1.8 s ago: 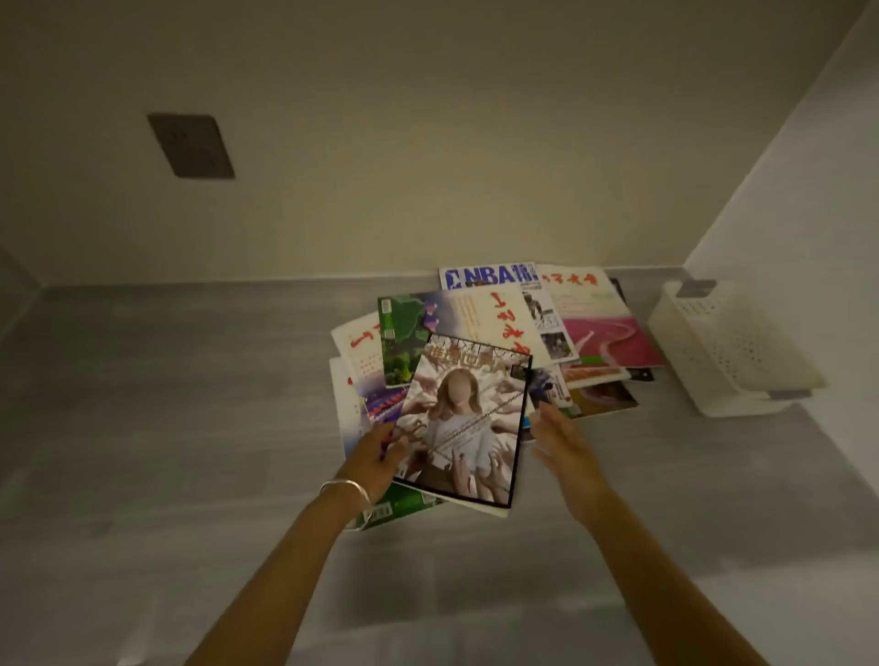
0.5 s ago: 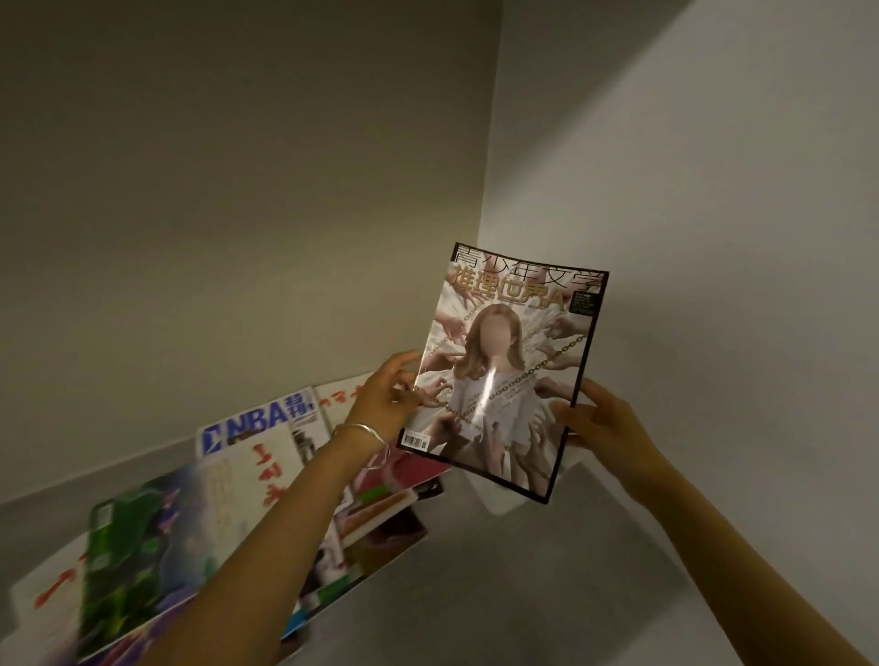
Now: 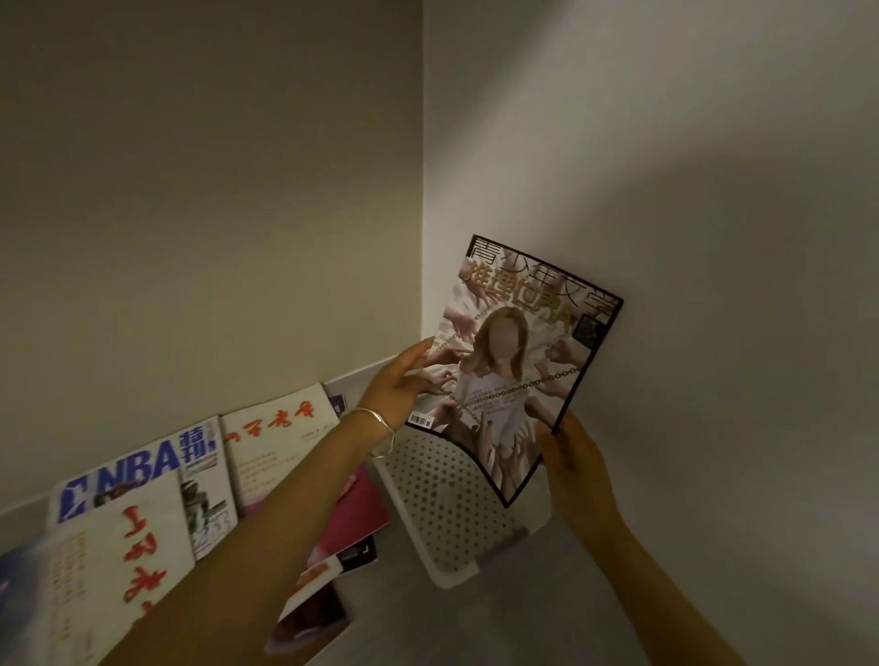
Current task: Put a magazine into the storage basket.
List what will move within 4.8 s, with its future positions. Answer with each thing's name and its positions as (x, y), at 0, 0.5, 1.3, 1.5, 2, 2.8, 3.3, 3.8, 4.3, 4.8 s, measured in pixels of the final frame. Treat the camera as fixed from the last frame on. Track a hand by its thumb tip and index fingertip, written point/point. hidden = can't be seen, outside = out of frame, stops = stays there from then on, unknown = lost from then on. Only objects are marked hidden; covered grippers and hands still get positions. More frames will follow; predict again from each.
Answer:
black-bordered magazine with woman on cover: (511, 364) (509, 397) (522, 412) (518, 412) (515, 405) (515, 405) (515, 405) (515, 405) (515, 405) hidden
white magazine with green landscape cover: (69, 584) (69, 584) (69, 584) (69, 584) (69, 584) (115, 584) (209, 589) (274, 602) (376, 444) (517, 362)
left hand: (418, 387)/(423, 345) (430, 400)/(433, 367) (429, 418)/(424, 386) (419, 430)/(415, 394) (303, 521)/(285, 477) outside outside outside/(84, 665) (205, 486)/(222, 463) (398, 355)/(402, 342)
right hand: (540, 427)/(527, 395) (513, 463)/(515, 434) (525, 467)/(534, 440) (534, 470)/(548, 442) (426, 520)/(445, 470) outside/(130, 621) (160, 661)/(223, 591) (211, 656)/(250, 627) (361, 506)/(366, 485) (528, 424)/(529, 402)

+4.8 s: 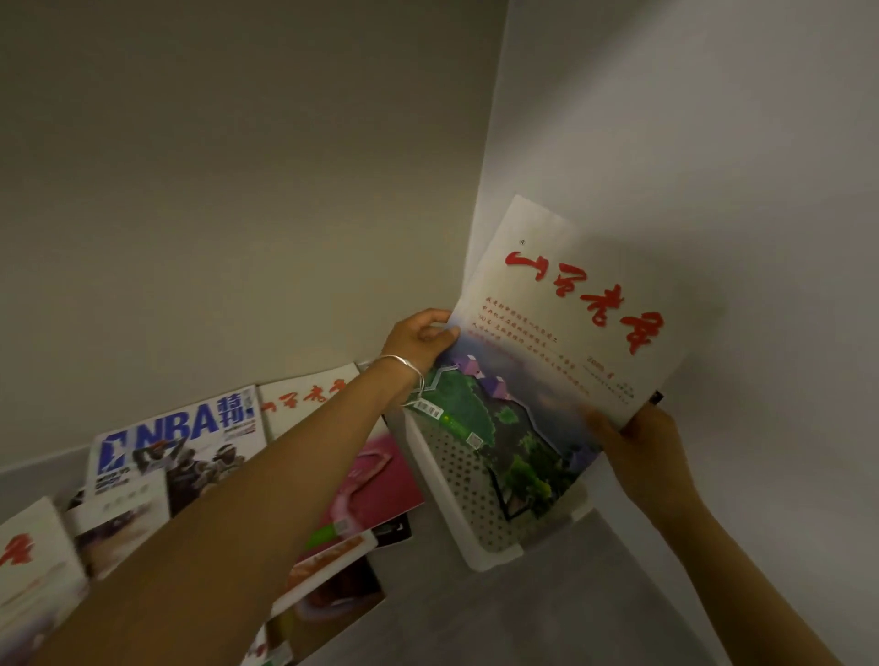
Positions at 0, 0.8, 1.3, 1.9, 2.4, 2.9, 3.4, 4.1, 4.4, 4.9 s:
white magazine with green landscape cover: (549, 360) (563, 411) (559, 409) (552, 389) stops
white magazine with purple cover and red flags: (34, 584) (34, 584) (34, 584) (34, 584) (34, 584) outside outside (304, 534) (444, 414) (547, 348)
left hand: (454, 333)/(456, 322) (485, 363)/(485, 350) (487, 376)/(479, 358) (310, 436)/(306, 417) outside outside outside (148, 533)/(168, 515) (307, 382)/(317, 377) (462, 299)/(465, 283)
right hand: (585, 409)/(586, 389) (570, 454)/(589, 447) (581, 457)/(606, 484) (424, 479)/(434, 456) (82, 621)/(104, 560) outside/(60, 615) (142, 640)/(152, 637) (356, 546)/(359, 525) (538, 468)/(525, 460) (617, 435)/(616, 417)

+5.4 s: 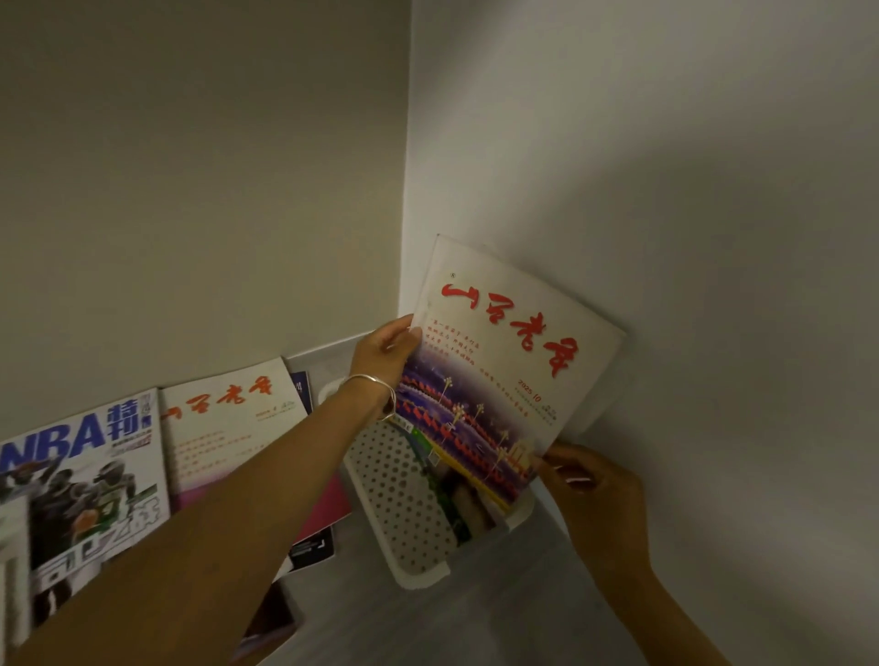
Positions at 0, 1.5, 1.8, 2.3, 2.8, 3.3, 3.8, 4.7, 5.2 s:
white magazine with purple cover and red flags: (497, 382) (545, 367) stops
small magazine with red title box and sunset cover: outside outside outside outside outside (320, 453) (489, 349) (490, 413) (493, 412)
left hand: (418, 331)/(417, 318) (33, 579)/(22, 521) outside outside outside (210, 403)/(233, 379) (410, 306)/(422, 293) (441, 375)/(441, 360) (438, 389)/(425, 362)
right hand: (533, 463)/(536, 448) (115, 589)/(149, 539) outside/(14, 620) outside (85, 619)/(90, 596) (385, 417)/(375, 397) (569, 378)/(567, 341) (541, 458)/(550, 429) (547, 458)/(558, 471)

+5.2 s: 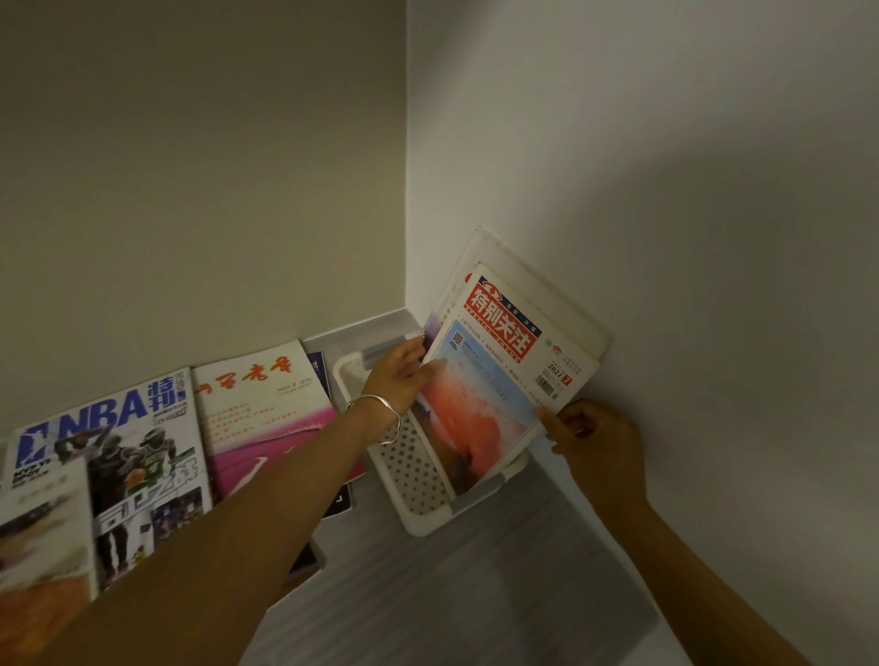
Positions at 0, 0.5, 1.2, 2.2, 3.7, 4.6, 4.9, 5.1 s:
white magazine with brown landscape cover: (41, 577) (41, 577) (63, 635) (90, 587) (438, 323) (495, 377) (497, 380) (504, 377)
left hand: (440, 357)/(429, 336) (268, 400)/(264, 373) outside outside (309, 264)/(322, 256) (423, 330)/(425, 309) (425, 349)/(417, 326) (423, 360)/(416, 334)
right hand: (538, 413)/(548, 426) (368, 415)/(378, 431) (45, 597)/(82, 566) outside (498, 370)/(480, 355) (528, 426)/(530, 413) (523, 420)/(528, 426) (526, 423)/(533, 438)

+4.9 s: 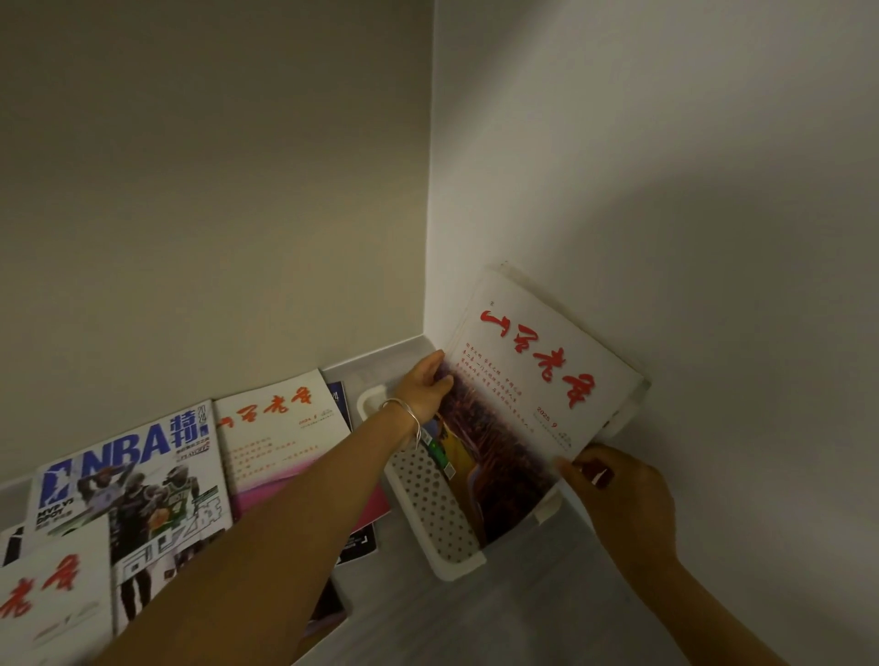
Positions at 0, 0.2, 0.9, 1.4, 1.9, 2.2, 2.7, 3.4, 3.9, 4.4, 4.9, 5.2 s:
white magazine with brown landscape cover: (519, 409) (526, 406) (530, 391) (530, 391) (530, 391) (530, 391) (530, 391) hidden hidden hidden hidden hidden
white magazine with brown landscape cover: (52, 597) (52, 597) (52, 597) outside outside (146, 644) (272, 450) (519, 363) (516, 405) (525, 408) (517, 407) (522, 394)
left hand: (450, 383)/(441, 358) (449, 395)/(440, 367) (167, 507)/(167, 473) outside outside outside (31, 429)/(59, 410) (418, 298)/(420, 289) (445, 357)/(442, 343) (460, 387)/(451, 362) (385, 410)/(381, 383) (236, 445)/(236, 416)
right hand: (557, 461)/(562, 469) (560, 465)/(568, 481) (272, 534)/(274, 533) (53, 659)/(99, 637) outside/(109, 661) (94, 644)/(125, 608) (247, 478)/(251, 446) (586, 409)/(582, 377) (565, 463)/(566, 438) (557, 468)/(565, 459) (542, 471)/(546, 486) (381, 472)/(386, 492)

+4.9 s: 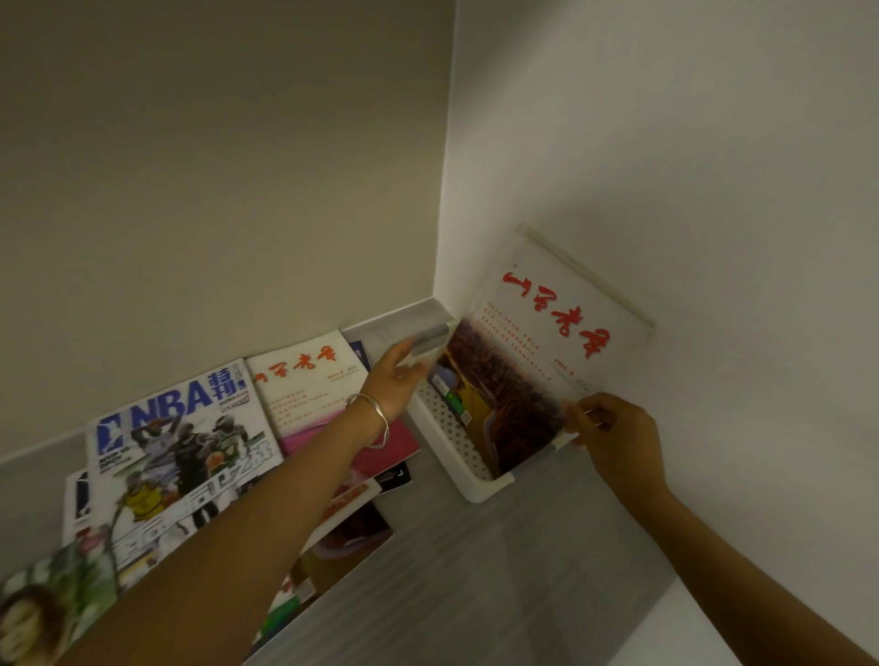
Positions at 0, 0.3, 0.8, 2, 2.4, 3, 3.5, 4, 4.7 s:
NBA magazine with bright blue title: (185, 467) (185, 467) (185, 467) (270, 510) (285, 404) (503, 291) (529, 328) (531, 349) (527, 355)
left hand: (423, 358)/(414, 335) (295, 389)/(287, 365) (116, 503)/(107, 494) (176, 500)/(192, 485) (187, 388)/(193, 369) (413, 269)/(416, 258) (466, 302)/(461, 284) (482, 340)/(471, 323) (439, 380)/(428, 353)
right hand: (566, 402)/(568, 415) (431, 405)/(436, 422) (269, 465)/(269, 484) (321, 493)/(326, 477) (374, 380)/(356, 389) (578, 342)/(568, 318) (585, 373)/(584, 349) (572, 394)/(575, 384) (567, 393)/(574, 395)

